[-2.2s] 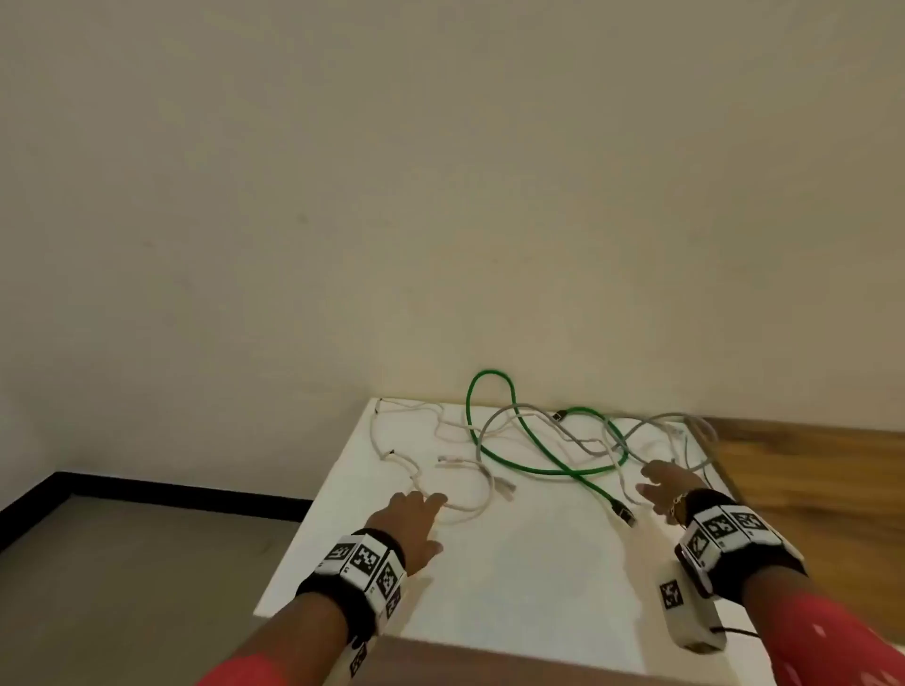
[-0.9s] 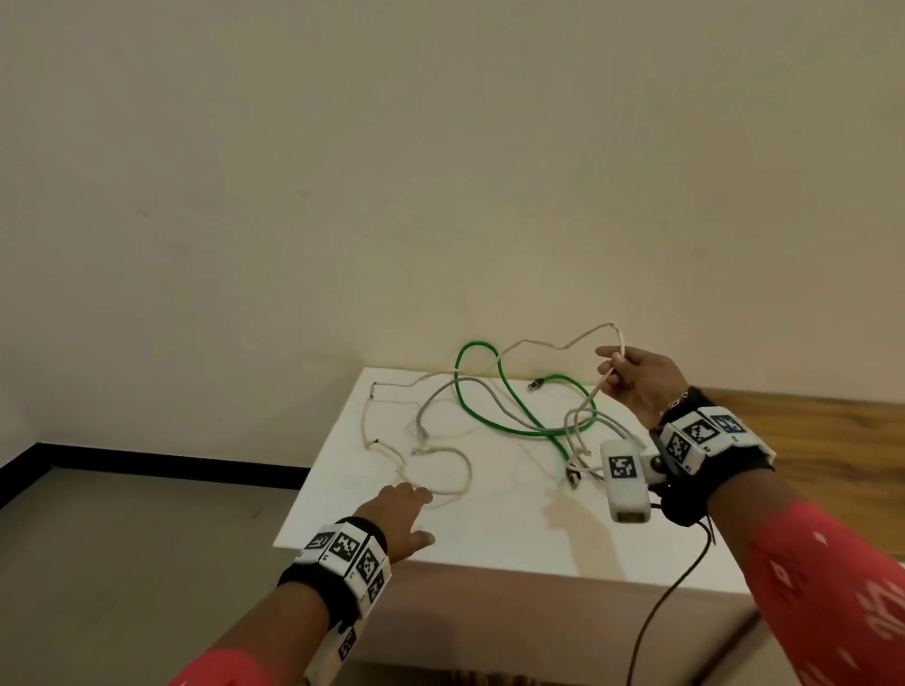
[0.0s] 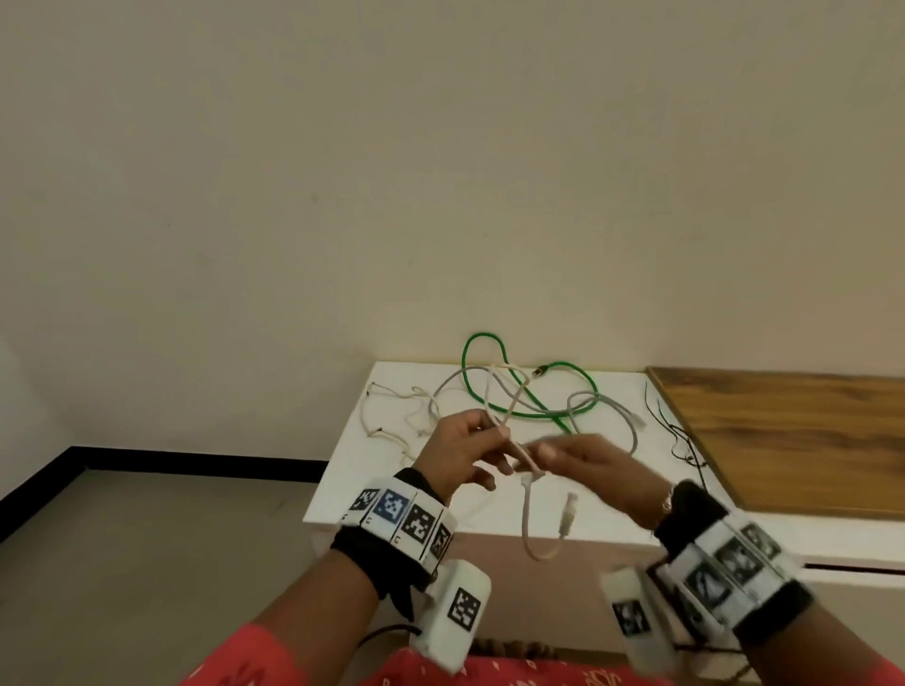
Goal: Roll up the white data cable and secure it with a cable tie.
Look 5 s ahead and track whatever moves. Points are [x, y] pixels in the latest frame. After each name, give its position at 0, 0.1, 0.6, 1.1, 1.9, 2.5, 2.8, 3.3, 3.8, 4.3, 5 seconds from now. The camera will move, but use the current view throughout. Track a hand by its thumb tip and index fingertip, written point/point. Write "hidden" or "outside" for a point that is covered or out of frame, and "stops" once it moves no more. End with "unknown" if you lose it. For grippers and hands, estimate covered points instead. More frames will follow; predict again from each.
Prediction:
white data cable: [506, 433] [510, 435] [556, 444] [555, 485] [540, 495] [573, 563] [606, 552] [528, 540] [607, 475] [586, 498] [553, 543]
left hand: [505, 427]/[504, 440] [496, 409]/[498, 423] [557, 469]/[571, 456] [546, 506]/[558, 478] [534, 496]/[519, 505] [496, 570]/[536, 560] [515, 611]/[534, 597] [534, 542]/[481, 530] [475, 518]/[488, 542] [514, 596]/[547, 578] [513, 519]/[503, 531]
right hand: [530, 450]/[512, 461] [523, 532]/[514, 534] [659, 434]/[613, 478] [725, 427]/[687, 426] [603, 508]/[627, 573] [698, 434]/[687, 437] [609, 476]/[594, 502] [541, 531]/[546, 603] [656, 438]/[648, 463] [591, 452]/[571, 494] [558, 493]/[590, 551]

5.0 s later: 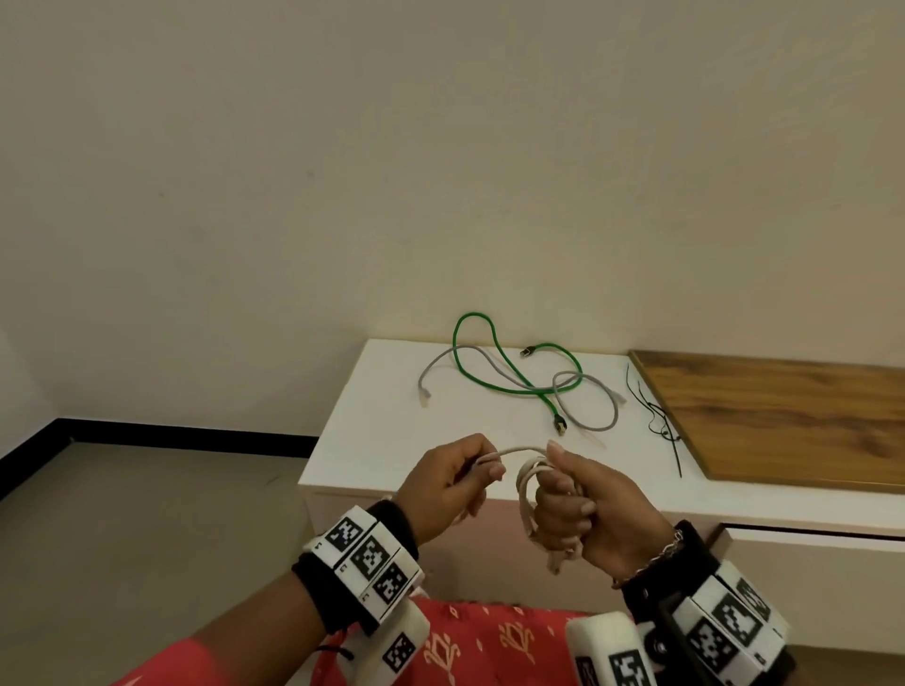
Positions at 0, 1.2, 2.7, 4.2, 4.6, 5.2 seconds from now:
white data cable: [537, 495] [527, 455] [560, 441] [591, 452] [636, 439] [544, 506]
left hand: [504, 464]/[494, 476] [522, 479]/[490, 470] [493, 536]/[524, 506] [467, 477]/[488, 470] [563, 551]/[536, 562] [529, 480]/[513, 492]
right hand: [544, 438]/[571, 487] [497, 458]/[514, 495] [559, 408]/[548, 441] [608, 394]/[602, 422] [687, 388]/[669, 418] [539, 449]/[540, 497]

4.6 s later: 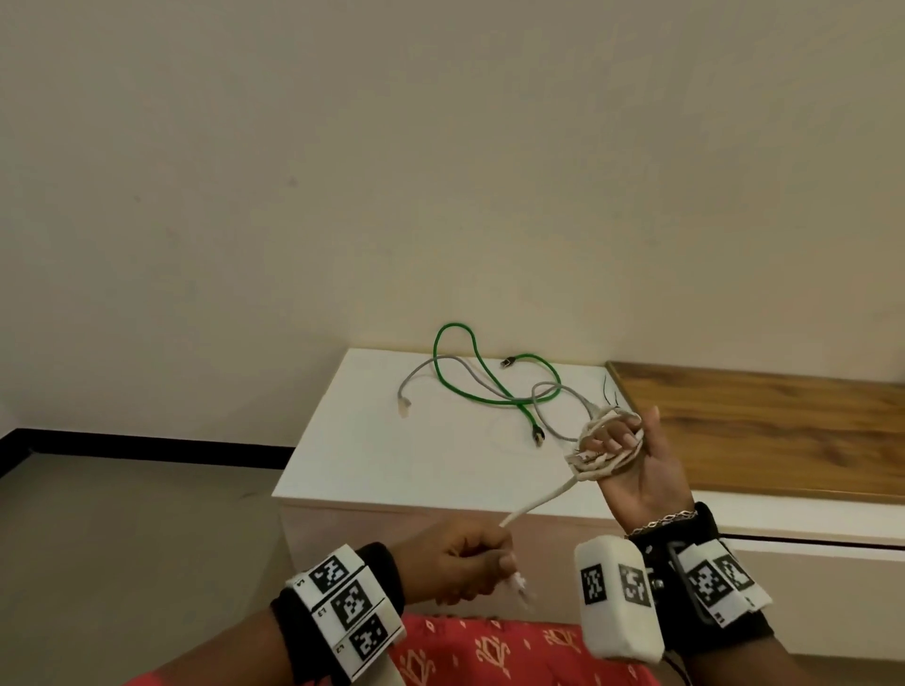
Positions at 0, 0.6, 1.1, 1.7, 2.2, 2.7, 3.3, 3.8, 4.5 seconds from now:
white data cable: [604, 450] [515, 516] [531, 498] [499, 546] [483, 562] [494, 543] [506, 526] [531, 488] [516, 477]
left hand: [530, 562]/[505, 573] [500, 490]/[484, 503] [522, 546]/[503, 536] [522, 518]/[491, 496] [494, 464]/[478, 457] [504, 479]/[497, 497] [512, 482]/[496, 474] [528, 451]/[515, 452] [511, 444]/[502, 446]
right hand: [653, 400]/[637, 429] [511, 459]/[512, 508] [542, 428]/[533, 471] [474, 504]/[481, 553] [472, 477]/[475, 547] [512, 451]/[499, 461] [503, 437]/[496, 448] [555, 427]/[552, 443] [629, 434]/[635, 433]

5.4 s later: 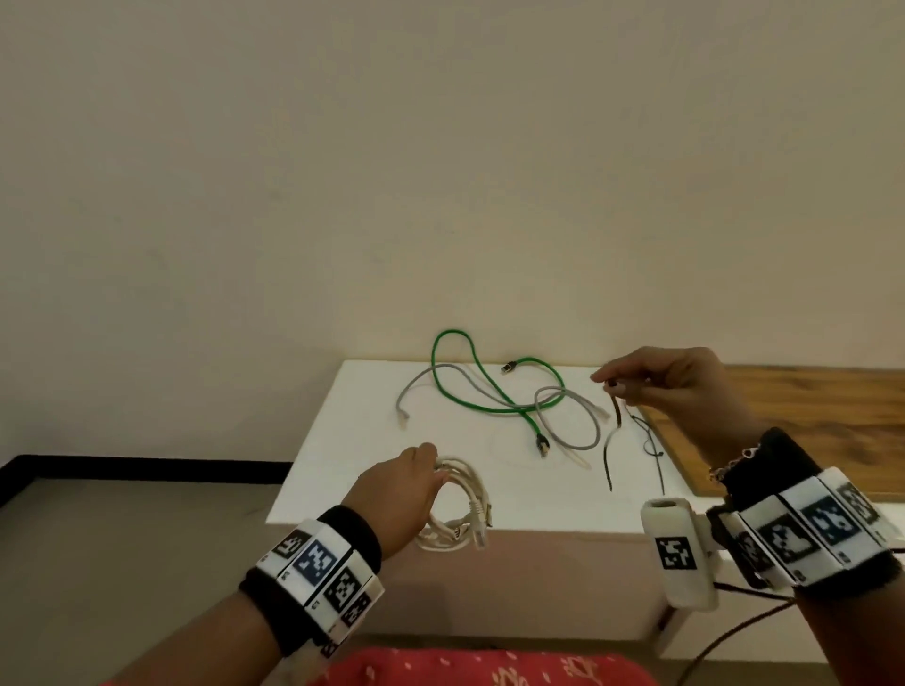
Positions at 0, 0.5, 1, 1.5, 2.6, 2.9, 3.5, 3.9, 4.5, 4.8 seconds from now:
white data cable: [454, 506] [433, 511] [438, 526] [435, 537] [442, 507] [444, 509] [452, 503] [449, 499] [438, 497] [420, 500]
black cable tie: [612, 431] [447, 577] [431, 595] [443, 596] [455, 597] [462, 595] [446, 586] [446, 588] [446, 573] [417, 512]
left hand: [448, 465]/[432, 460] [429, 471]/[415, 465] [436, 483]/[420, 483] [434, 492]/[419, 493] [426, 487]/[417, 473] [429, 491]/[423, 476] [438, 492]/[438, 447] [432, 475]/[431, 450] [417, 463]/[414, 450] [404, 459]/[402, 457]
right hand: [600, 389]/[594, 378] [435, 503]/[446, 512] [451, 500]/[456, 498] [440, 519]/[450, 502] [442, 524]/[421, 516] [447, 530]/[438, 520] [434, 528]/[433, 526] [435, 537]/[429, 535] [444, 533]/[408, 531] [408, 548]/[390, 544]

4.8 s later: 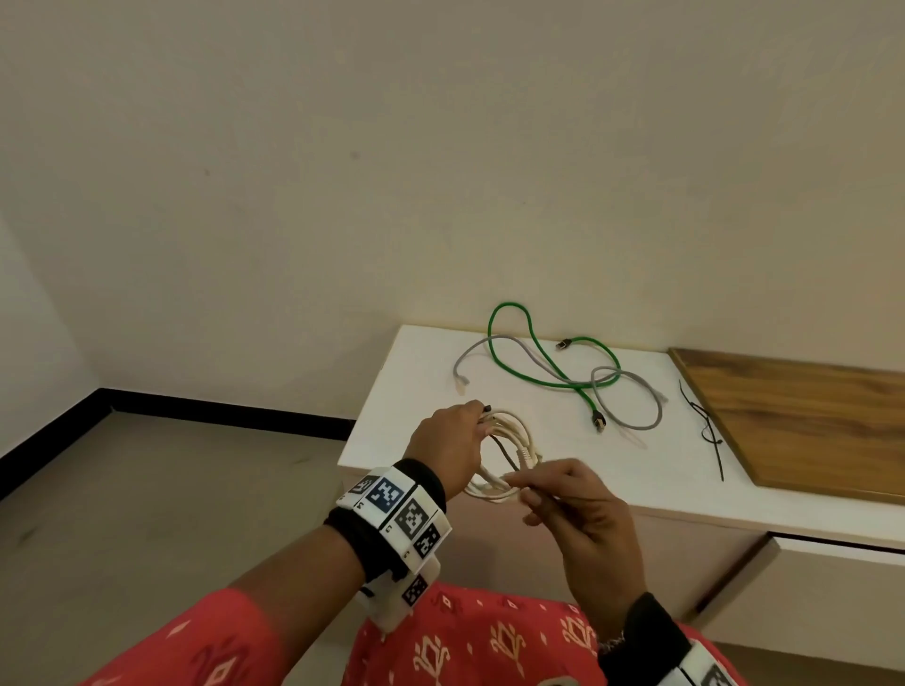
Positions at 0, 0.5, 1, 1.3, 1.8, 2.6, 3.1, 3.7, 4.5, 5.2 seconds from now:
white data cable: [501, 454] [522, 477] [536, 479] [537, 481] [537, 484] [547, 506] [570, 517] [572, 550] [575, 540] [540, 522]
black cable tie: [509, 461] [543, 481] [542, 505] [543, 507] [544, 510] [552, 505] [574, 505] [632, 434] [613, 415] [582, 377]
left hand: [488, 414]/[482, 413] [519, 426]/[510, 425] [532, 427]/[526, 427] [532, 428]/[526, 429] [533, 432]/[526, 431] [535, 453]/[540, 447] [546, 468]/[559, 452] [543, 511]/[561, 501] [557, 480]/[553, 478] [522, 467]/[531, 475]
right hand: [511, 490]/[501, 481] [552, 455]/[538, 462] [553, 474]/[545, 492] [553, 473]/[544, 492] [555, 475]/[544, 496] [561, 461]/[554, 480] [572, 442]/[572, 450] [674, 361]/[679, 373] [585, 429]/[590, 443] [542, 453]/[555, 470]

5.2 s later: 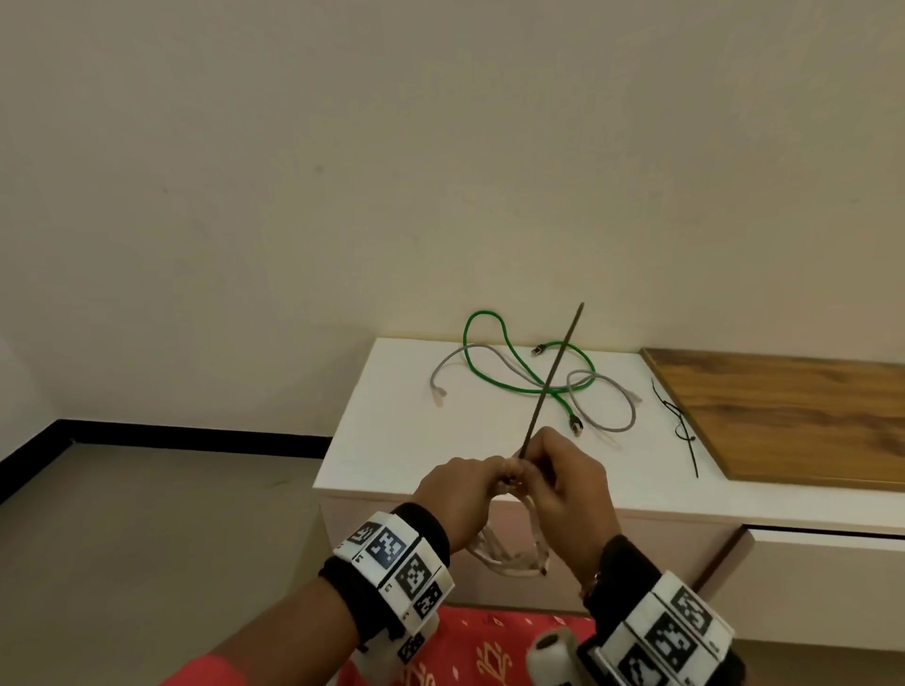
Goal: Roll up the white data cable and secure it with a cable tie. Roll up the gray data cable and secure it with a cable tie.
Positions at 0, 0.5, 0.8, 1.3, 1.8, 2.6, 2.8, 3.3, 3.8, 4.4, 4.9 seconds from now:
white data cable: [509, 535] [476, 488] [411, 453] [387, 449] [389, 452] [382, 447] stops
gray data cable: [543, 388] [543, 388] [543, 388] [543, 388] [543, 388] [543, 388] [543, 388] [562, 327] [566, 391] [563, 414] [582, 440]
black cable tie: [547, 385] [450, 372] [386, 376] [369, 409] stops
left hand: [494, 478]/[504, 485] [460, 449]/[438, 447] [380, 432]/[380, 439] [362, 452]/[360, 437] [366, 449]/[360, 433] [440, 402]/[429, 385] [460, 394]/[449, 378] [481, 391]/[474, 373] [549, 353]/[546, 396] [575, 395]/[609, 399] [580, 467]/[585, 485]
right hand: [512, 462]/[523, 480] [493, 479]/[496, 471] [432, 441]/[433, 448] [412, 452]/[409, 449] [419, 455]/[412, 451] [542, 408]/[539, 415] [599, 377]/[605, 373] [621, 307]/[607, 321] [622, 398]/[614, 399] [689, 401]/[684, 372] [764, 351]/[745, 383]

